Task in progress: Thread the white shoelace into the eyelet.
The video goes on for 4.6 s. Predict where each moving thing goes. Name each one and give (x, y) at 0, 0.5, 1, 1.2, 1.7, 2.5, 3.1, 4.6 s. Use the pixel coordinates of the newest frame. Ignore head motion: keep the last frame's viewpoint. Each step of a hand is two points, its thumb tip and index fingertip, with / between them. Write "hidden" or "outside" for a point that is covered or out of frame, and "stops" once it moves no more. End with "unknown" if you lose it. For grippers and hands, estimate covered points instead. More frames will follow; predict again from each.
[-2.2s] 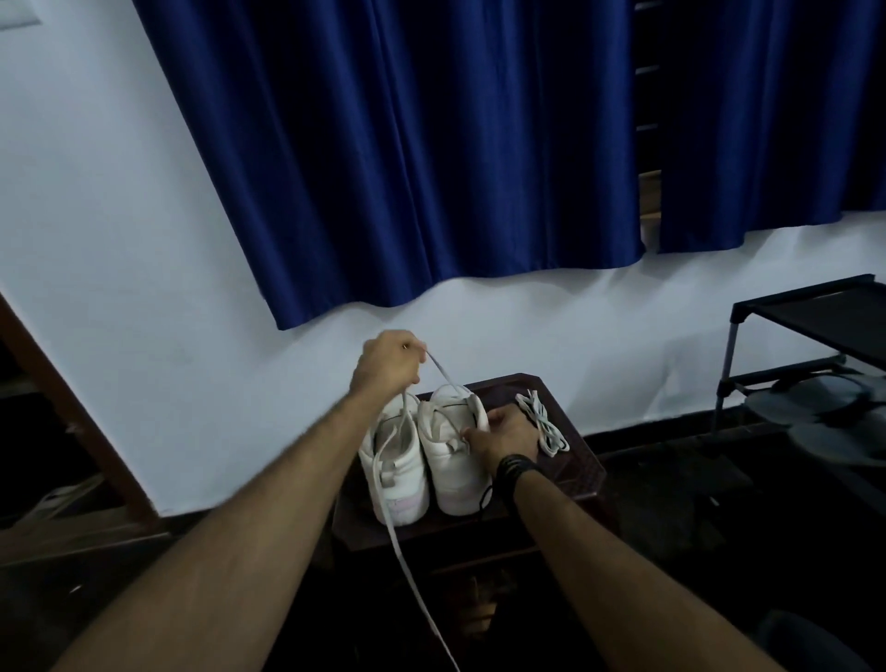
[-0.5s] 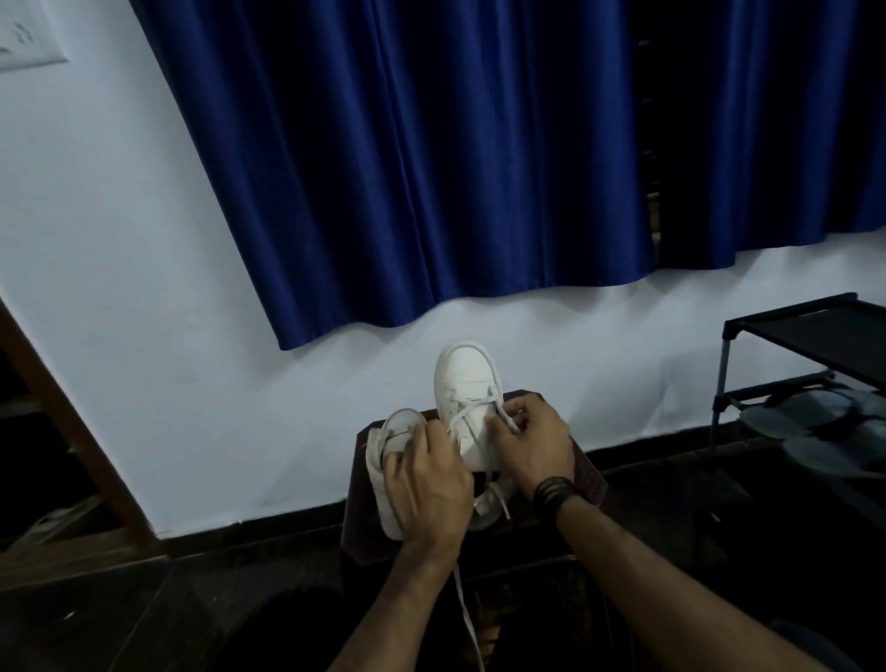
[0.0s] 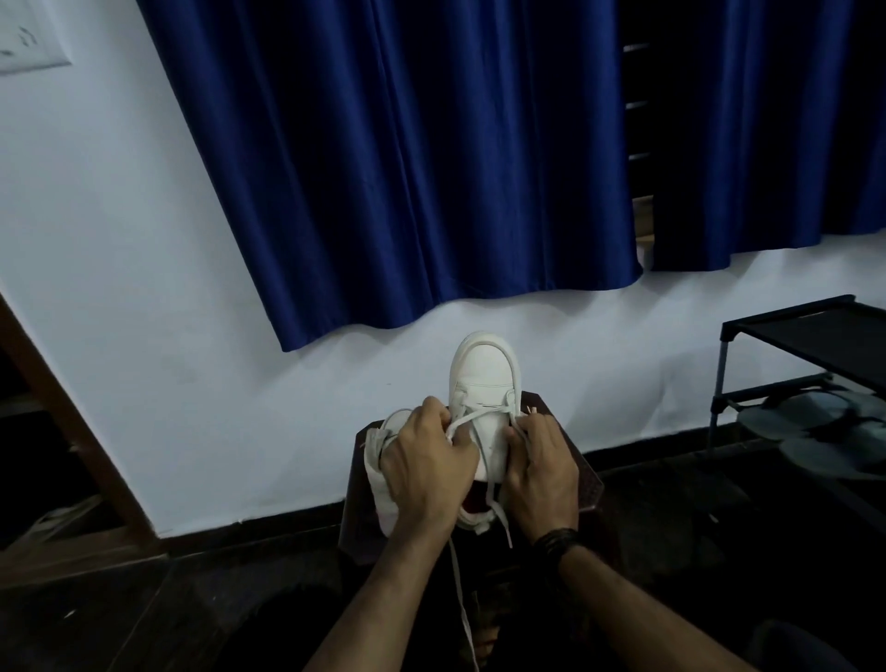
white sneaker: (483, 423) (452, 423) (467, 420) (463, 421) (463, 420) (469, 421) (459, 420) (446, 433)
loose white shoelace: (476, 418) (456, 419) (460, 420) (459, 421) (460, 422) (459, 426) (457, 432) (512, 398)
left hand: (459, 426)/(446, 425) (436, 439)/(423, 441) (450, 433)/(439, 443) (443, 421)/(431, 433) (443, 434)/(431, 444) (448, 433)/(433, 416) (464, 429)/(446, 438) (414, 432)/(419, 455)
right hand: (516, 430)/(519, 447) (487, 411)/(484, 411) (493, 406)/(492, 402) (487, 416)/(491, 416) (487, 419)/(489, 421) (491, 432)/(487, 417) (484, 431)/(482, 406) (512, 394)/(514, 397)

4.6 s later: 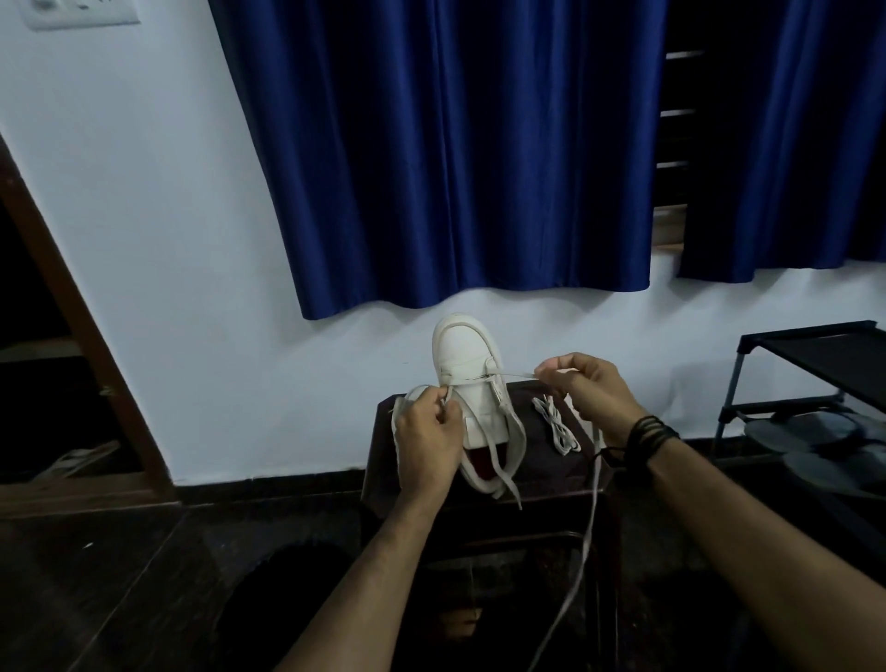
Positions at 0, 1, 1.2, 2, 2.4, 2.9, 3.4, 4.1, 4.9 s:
white sneaker: (476, 405) (482, 401) (486, 399) (504, 397) (500, 397) (500, 401) (519, 403) (513, 393) (518, 395)
loose white shoelace: (540, 380) (551, 492) (549, 508) (553, 507) (557, 517) (587, 496) (554, 462) (567, 546) (566, 525)
left hand: (446, 402)/(450, 421) (464, 414)/(465, 403) (491, 412)/(459, 410) (499, 435)/(499, 441) (491, 400)/(466, 370) (474, 401)/(470, 387) (491, 405)/(495, 387) (518, 389)/(492, 375) (507, 392)/(490, 369)
right hand: (541, 376)/(542, 378) (513, 421)/(521, 413) (517, 422)/(523, 414) (516, 435)/(537, 413) (527, 434)/(532, 417) (526, 381)/(542, 407) (511, 346)/(513, 355) (530, 430)/(524, 412) (537, 397)/(550, 410)

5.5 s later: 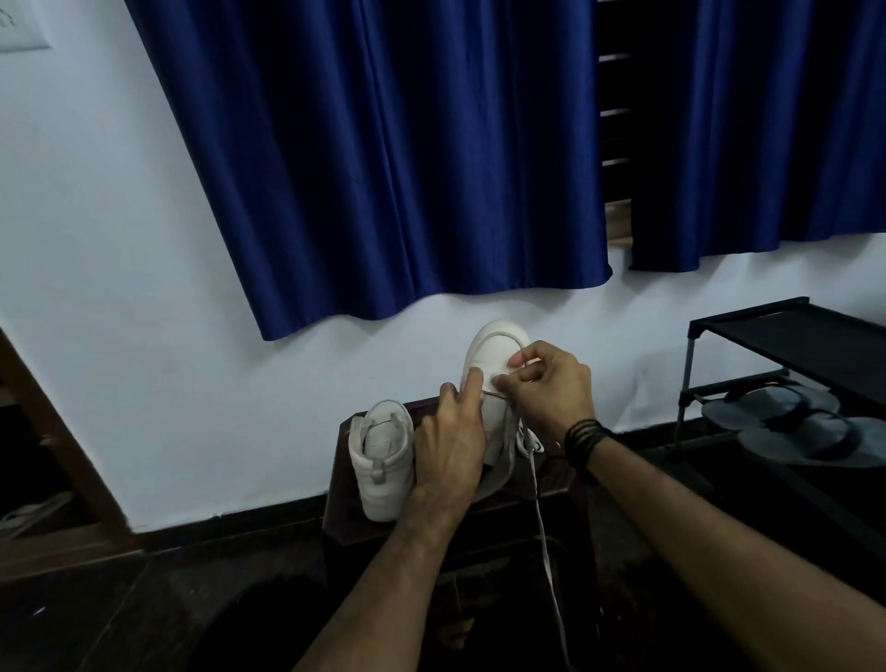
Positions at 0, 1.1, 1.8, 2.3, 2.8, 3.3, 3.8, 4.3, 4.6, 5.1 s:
white sneaker: (494, 405) (491, 403) (474, 403) (476, 404) (468, 404) (446, 427) (442, 438) stops
loose white shoelace: (534, 482) (528, 501) (515, 479) (516, 473) (505, 473) (500, 479) (425, 462) (482, 456) (473, 478) (516, 523)
left hand: (481, 408)/(475, 375) (475, 394)/(474, 374) (454, 387)/(448, 369) (452, 387)/(449, 363) (456, 382)/(445, 362) (423, 391)/(427, 380) (420, 377)/(412, 366) (490, 528)/(494, 523) (411, 492)/(420, 496) (437, 435)/(423, 446)
right hand: (494, 377)/(507, 373) (488, 411)/(489, 355) (507, 408)/(497, 371) (514, 393)/(514, 348) (485, 395)/(501, 404) (463, 507)/(449, 463) (454, 530)/(430, 502) (443, 357)/(439, 374) (482, 324)/(470, 371) (484, 505)/(503, 515)

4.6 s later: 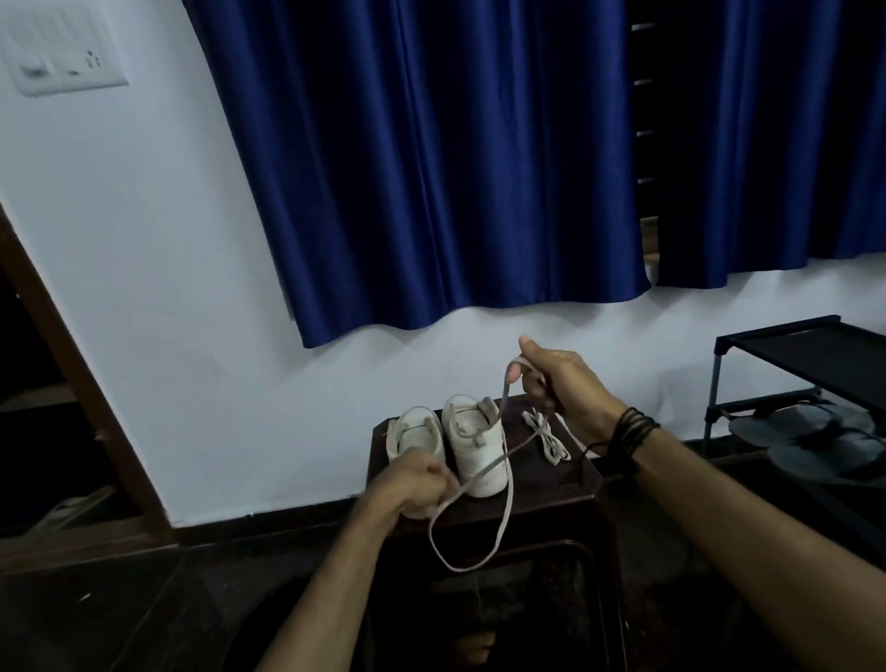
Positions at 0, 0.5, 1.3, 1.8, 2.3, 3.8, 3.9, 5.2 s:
white sneaker: (475, 445) (475, 446) (477, 443) (476, 412) (475, 409) (487, 410) (490, 409) (471, 413)
loose white shoelace: (507, 478) (546, 524) (527, 489) (541, 547) (543, 574) (539, 517) (543, 516) (485, 414)
left hand: (447, 491)/(456, 495) (470, 439)/(457, 449) (450, 412)/(450, 411) (455, 422)/(445, 411) (446, 407)/(441, 416) (472, 431)/(468, 400) (475, 430)/(471, 399) (452, 431)/(449, 412)
right hand: (518, 336)/(507, 379) (516, 506)/(534, 516) (487, 404)/(491, 411) (501, 428)/(498, 392) (505, 442)/(500, 414) (515, 401)/(516, 395) (519, 400)/(521, 387) (496, 422)/(494, 421)

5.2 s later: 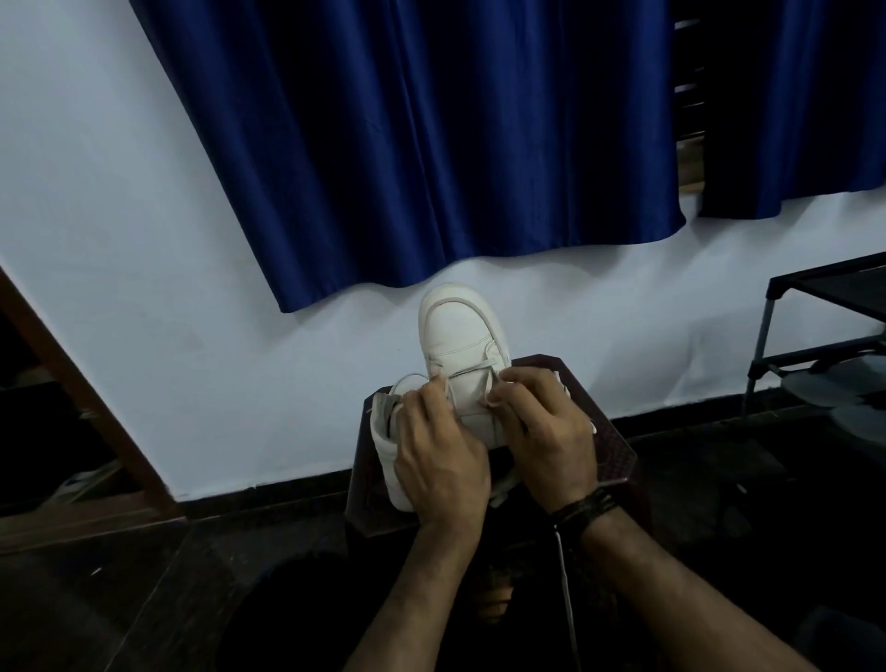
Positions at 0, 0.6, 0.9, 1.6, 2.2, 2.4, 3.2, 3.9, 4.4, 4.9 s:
white sneaker: (469, 384) (501, 375) (510, 373) (525, 368) (516, 367) (507, 376) (506, 374) (496, 375) (494, 375) (490, 379)
loose white shoelace: (487, 385) (514, 378) (519, 376) (509, 374) (499, 382) (483, 392) (490, 395) (485, 394) (481, 390) (490, 362)
left hand: (446, 407)/(443, 383) (473, 394)/(474, 371) (484, 389)/(486, 363) (495, 381)/(493, 395) (504, 395)/(479, 367) (458, 374)/(453, 352) (472, 401)/(476, 362) (457, 398)/(459, 357) (461, 398)/(462, 357) (461, 395)/(465, 352)
right hand: (502, 395)/(500, 394) (525, 391)/(521, 388) (533, 387)/(529, 387) (511, 394)/(512, 377) (499, 390)/(492, 374) (506, 398)/(497, 377) (497, 413)/(506, 409) (493, 417)/(505, 417) (487, 426)/(504, 433) (522, 398)/(517, 386)

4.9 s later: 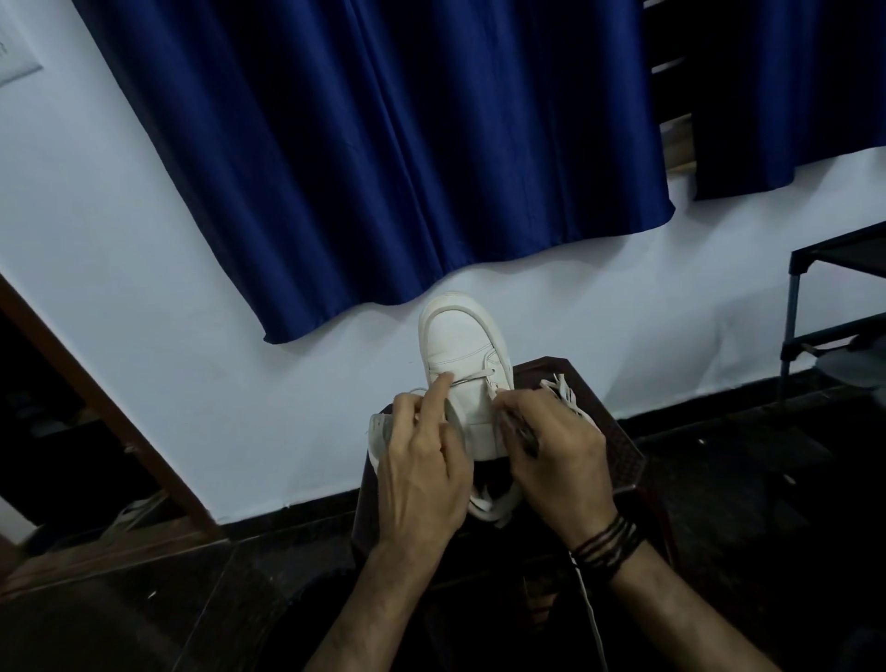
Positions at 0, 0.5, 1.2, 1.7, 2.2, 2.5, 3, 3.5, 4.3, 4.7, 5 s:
white sneaker: (472, 396) (466, 395) (468, 400) (466, 401) (464, 404) (457, 406) (453, 406) (452, 411) (442, 410) (444, 402) (467, 424)
loose white shoelace: (471, 378) (466, 378) (464, 385) (465, 380) (464, 378) (456, 373) (454, 376) (440, 376) (437, 380) (430, 374) (541, 493)
left hand: (441, 415)/(446, 369) (441, 404)/(452, 374) (455, 379)/(464, 384) (463, 371)/(466, 378) (458, 368)/(465, 374) (442, 367)/(452, 376) (452, 357)/(450, 375) (454, 358)/(431, 368) (439, 375)/(442, 378) (419, 414)/(407, 376) (430, 403)/(453, 390)
right hand: (508, 413)/(501, 401) (502, 410)/(501, 394) (487, 431)/(482, 433) (506, 426)/(491, 409) (511, 420)/(493, 405) (499, 424)/(482, 423) (499, 423)/(478, 415) (479, 438)/(468, 429) (484, 443)/(464, 443) (491, 430)/(480, 419) (496, 390)/(492, 379)

